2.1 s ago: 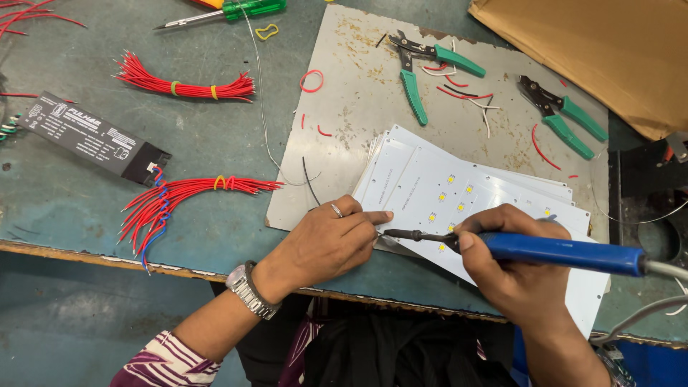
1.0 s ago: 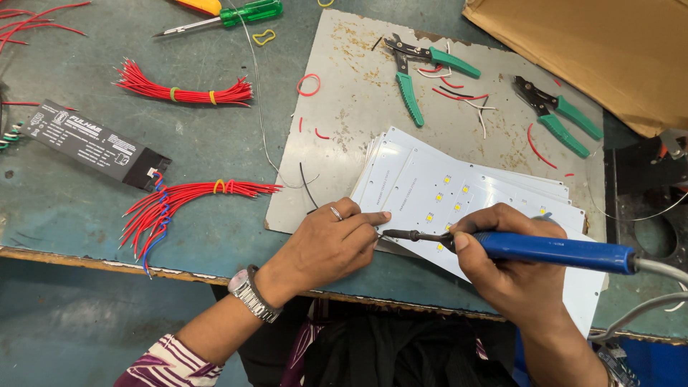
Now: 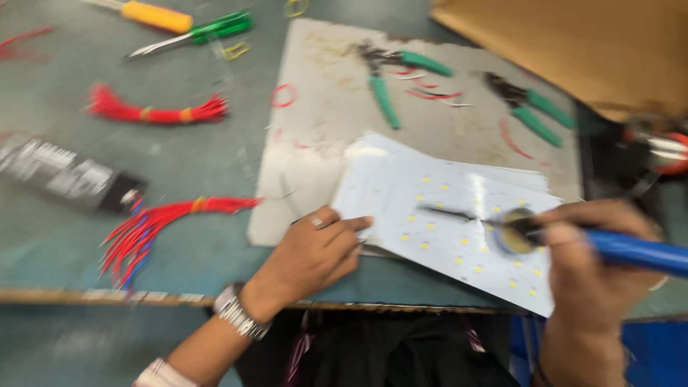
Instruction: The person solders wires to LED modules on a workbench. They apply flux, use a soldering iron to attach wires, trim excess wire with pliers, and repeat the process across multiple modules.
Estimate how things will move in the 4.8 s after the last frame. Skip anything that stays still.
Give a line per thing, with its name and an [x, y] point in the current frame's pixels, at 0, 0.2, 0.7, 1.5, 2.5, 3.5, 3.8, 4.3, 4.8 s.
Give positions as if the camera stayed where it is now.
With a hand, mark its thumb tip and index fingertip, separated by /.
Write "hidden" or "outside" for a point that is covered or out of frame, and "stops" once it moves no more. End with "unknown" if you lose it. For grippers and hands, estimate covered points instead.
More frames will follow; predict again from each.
blue soldering iron: [591, 239] outside outside hidden hidden hidden hidden hidden hidden
green-handled wire cutter: [391, 69] [391, 69] [391, 69] [391, 69] [391, 69] [391, 69] [391, 69] [391, 69] [388, 54]
green-handled wire stripper: [522, 103] [522, 103] [522, 103] [522, 103] [522, 103] [522, 103] [522, 103] [531, 83] [538, 90]
long black wire: [289, 197] [280, 190] [339, 231] [439, 300] [431, 236] [433, 230] [396, 189] [413, 187] [409, 175]
left hand: [350, 250]/[346, 247] [340, 248]/[337, 244] [329, 256]/[330, 242] [348, 266]/[350, 251] [361, 249]/[359, 240] [377, 245]/[374, 238] [372, 242]/[368, 236] [375, 238]/[371, 234] [377, 237]/[373, 234]
right hand: [558, 236]/[563, 233] outside outside [381, 273]/[377, 260] [390, 241]/[393, 234] [394, 241]/[391, 228] [506, 100]/[525, 62] [516, 105]/[527, 66] [375, 96]/[378, 21]

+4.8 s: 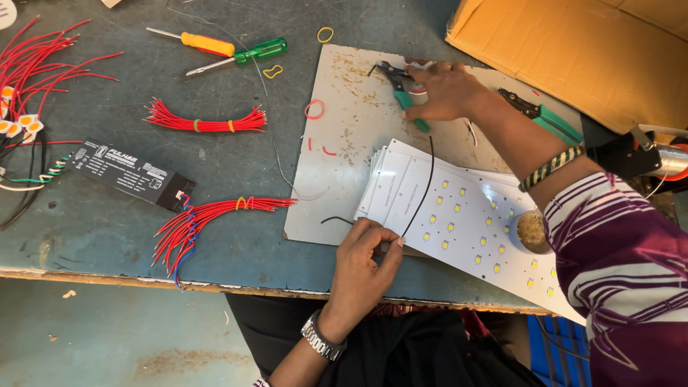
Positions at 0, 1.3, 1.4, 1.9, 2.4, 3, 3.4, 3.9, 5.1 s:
white LED board: [495, 229] [495, 229] [495, 229] [495, 229] [495, 229] [495, 229] [495, 229] [495, 229] [510, 238]
green-handled wire cutter: [406, 86] [462, 277] [457, 273] [454, 271] [456, 276] [458, 275] [462, 276] [437, 92] [433, 114]
green-handled wire stripper: [539, 115] [539, 115] [539, 115] [539, 115] [539, 115] [539, 115] [539, 115] [539, 115] [659, 143]
long black wire: [427, 188] [443, 194] [438, 191] [435, 195] [432, 195] [426, 194] [450, 211] stops
left hand: [399, 242]/[395, 240] [406, 249]/[405, 249] [405, 249]/[404, 250] [406, 253]/[404, 254] [407, 254]/[406, 252] [407, 253]/[406, 255] [406, 250]/[404, 247] [402, 254]/[400, 245] [423, 272]/[420, 269]
right hand: [395, 121]/[398, 59] [457, 299]/[430, 256] [456, 296]/[431, 257] [461, 298]/[432, 263] [457, 304]/[427, 277] [466, 304]/[436, 272] [470, 306]/[438, 283] [421, 120]/[434, 77] outside

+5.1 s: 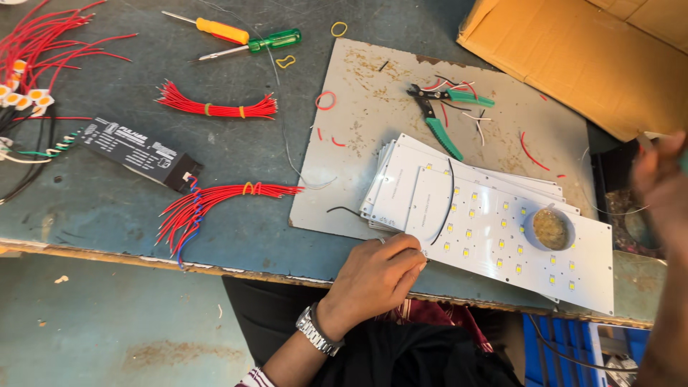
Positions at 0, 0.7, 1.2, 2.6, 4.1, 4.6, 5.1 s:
white LED board: [510, 238] [512, 244] [515, 243] [520, 244] [522, 242] [519, 249] [509, 251]
green-handled wire stripper: [661, 151] [432, 348] [455, 339] [451, 356] [445, 350] [481, 355] [532, 120]
left hand: [422, 267]/[418, 264] [425, 281]/[423, 276] [427, 286]/[429, 278] [435, 304]/[430, 301] [436, 296]/[431, 295] [425, 294]/[422, 292] [403, 255]/[402, 250]
right hand: outside outside/[405, 343] [455, 377]/[432, 313] [448, 380]/[456, 316] [442, 368]/[437, 330] [476, 378]/[457, 323] [522, 139]/[518, 113]

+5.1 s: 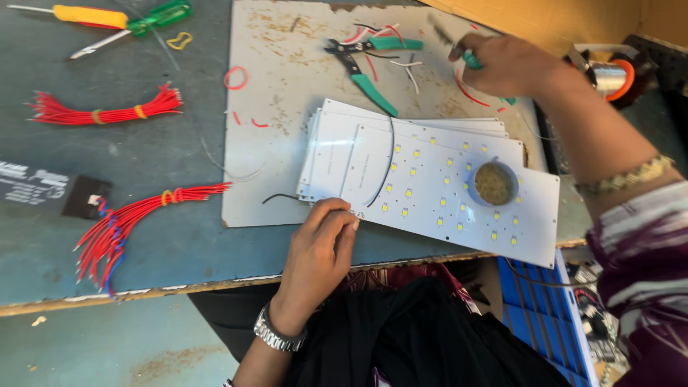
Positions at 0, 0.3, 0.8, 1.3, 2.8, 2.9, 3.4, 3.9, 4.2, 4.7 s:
round flux tin: [493, 184] [493, 184] [493, 184] [493, 184] [378, 192] [374, 195] [374, 201] [379, 204] [379, 205] [416, 185]
green-handled wire stripper: [464, 54] [436, 67] stops
right hand: [458, 77]/[451, 50] [434, 102]/[434, 50] [410, 233]/[388, 207] [406, 234]/[385, 208] [401, 233]/[408, 150] [399, 235]/[402, 149] [400, 236]/[406, 145] [402, 237]/[407, 148] [402, 240]/[406, 150] [428, 222]/[463, 129]

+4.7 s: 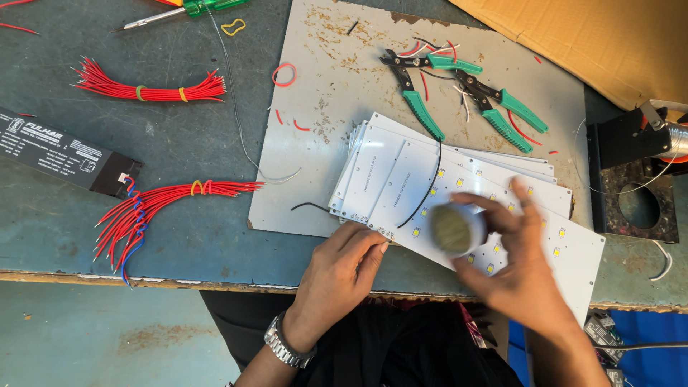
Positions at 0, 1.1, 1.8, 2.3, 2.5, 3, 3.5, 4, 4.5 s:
blue soldering iron: hidden hidden hidden hidden hidden outside [683, 227] [548, 224] [522, 219]
white LED board: [488, 233] [488, 233] [497, 236] [503, 241] [499, 235] stops
round flux tin: [456, 229] [500, 187] stops
left hand: [383, 246]/[382, 237] [383, 251]/[379, 240] [369, 233]/[365, 228] [366, 231]/[364, 224] [364, 230]/[360, 222] [345, 229]/[342, 221] [374, 229]/[367, 225] [378, 226]/[372, 222] [379, 225]/[371, 220]
right hand: [454, 262]/[516, 178] [580, 234]/outside [487, 308]/[497, 270] [543, 316]/[554, 288] [664, 300]/[647, 276] outside [675, 231]/[687, 218] [490, 215]/[491, 207] [470, 213]/[470, 204]

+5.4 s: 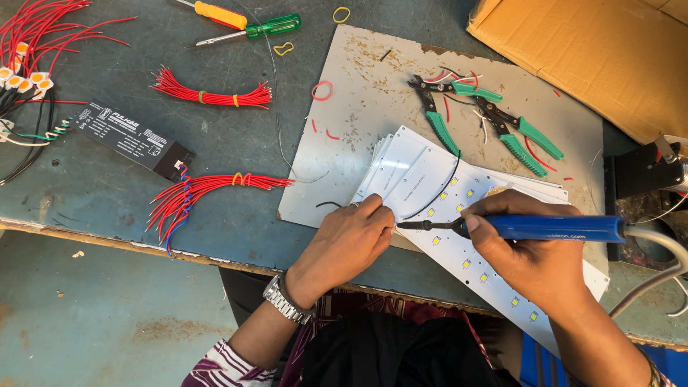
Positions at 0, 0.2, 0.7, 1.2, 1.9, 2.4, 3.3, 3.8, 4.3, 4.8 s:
blue soldering iron: [518, 227] [515, 227] [533, 224] [583, 200] [584, 152] [516, 278] outside outside hidden hidden
white LED board: [498, 243] [498, 243] [498, 243] [498, 243] [492, 248] [473, 237] outside outside hidden hidden
round flux tin: [499, 192] [499, 192] [499, 192] [503, 207] [548, 163] stops
long black wire: [443, 189] [443, 189] [443, 189] [443, 189] [450, 162] hidden hidden hidden hidden hidden
left hand: [390, 229]/[381, 227] [390, 228]/[381, 226] [389, 229]/[379, 226] [385, 232]/[380, 228] [448, 173]/[430, 166] [413, 139]/[406, 137] [315, 97]/[309, 98] [309, 125]/[306, 121] [337, 182]/[342, 170] [357, 202]/[355, 198]
right hand: [474, 218]/[475, 212] [469, 217]/[470, 211] [488, 215]/[487, 206] [526, 209]/[561, 178] [517, 183]/[588, 130] [472, 343]/[507, 264] outside outside unknown

